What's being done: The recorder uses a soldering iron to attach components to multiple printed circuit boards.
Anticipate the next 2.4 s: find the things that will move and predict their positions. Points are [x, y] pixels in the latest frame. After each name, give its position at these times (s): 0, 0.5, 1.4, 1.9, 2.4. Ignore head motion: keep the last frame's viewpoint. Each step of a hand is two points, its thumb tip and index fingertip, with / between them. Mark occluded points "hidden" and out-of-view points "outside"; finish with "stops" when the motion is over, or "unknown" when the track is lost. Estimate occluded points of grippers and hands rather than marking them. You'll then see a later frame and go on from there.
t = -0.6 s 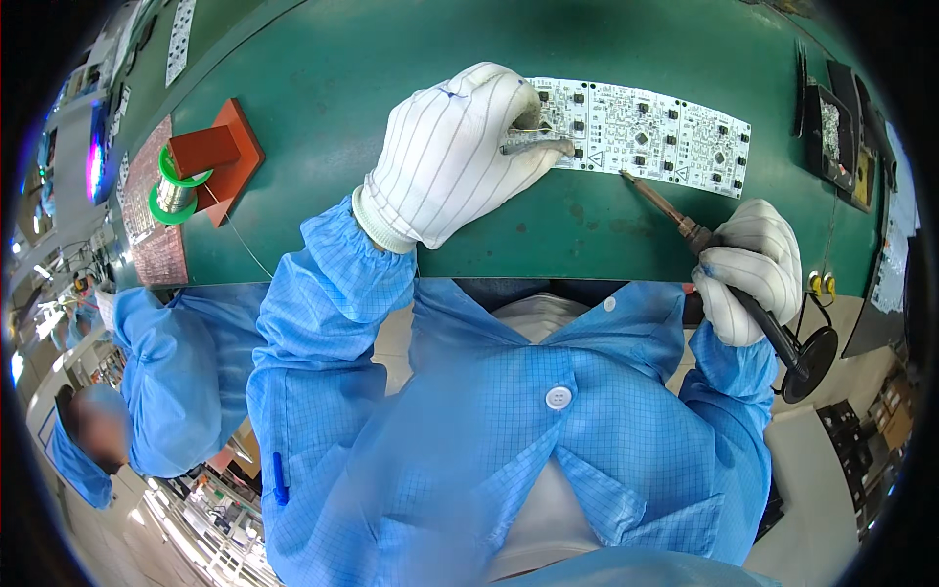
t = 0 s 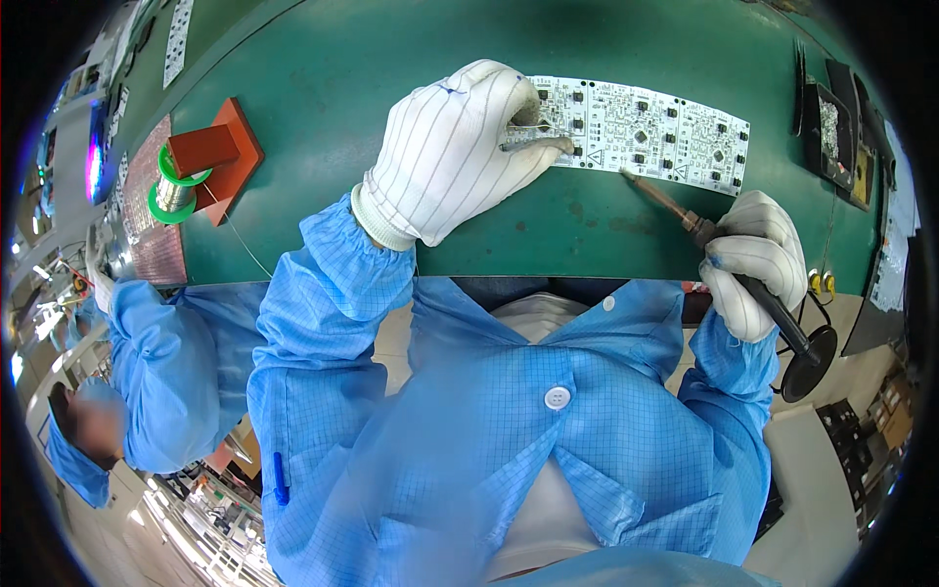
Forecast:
soldering iron: [710, 236] [730, 242] [697, 254] [832, 218] [793, 183]
thin solder wire: [528, 128] [553, 142] [600, 171] [508, 44] [468, 44]
left hand: [550, 145]/[519, 113] [542, 135]/[534, 129] [569, 178]/[563, 166] [487, 66]/[463, 67] [476, 106]/[473, 82]
right hand: [705, 282]/[717, 248] [728, 268]/[748, 248] [689, 278]/[708, 260] [829, 237]/[843, 227] [765, 148]/[773, 123]

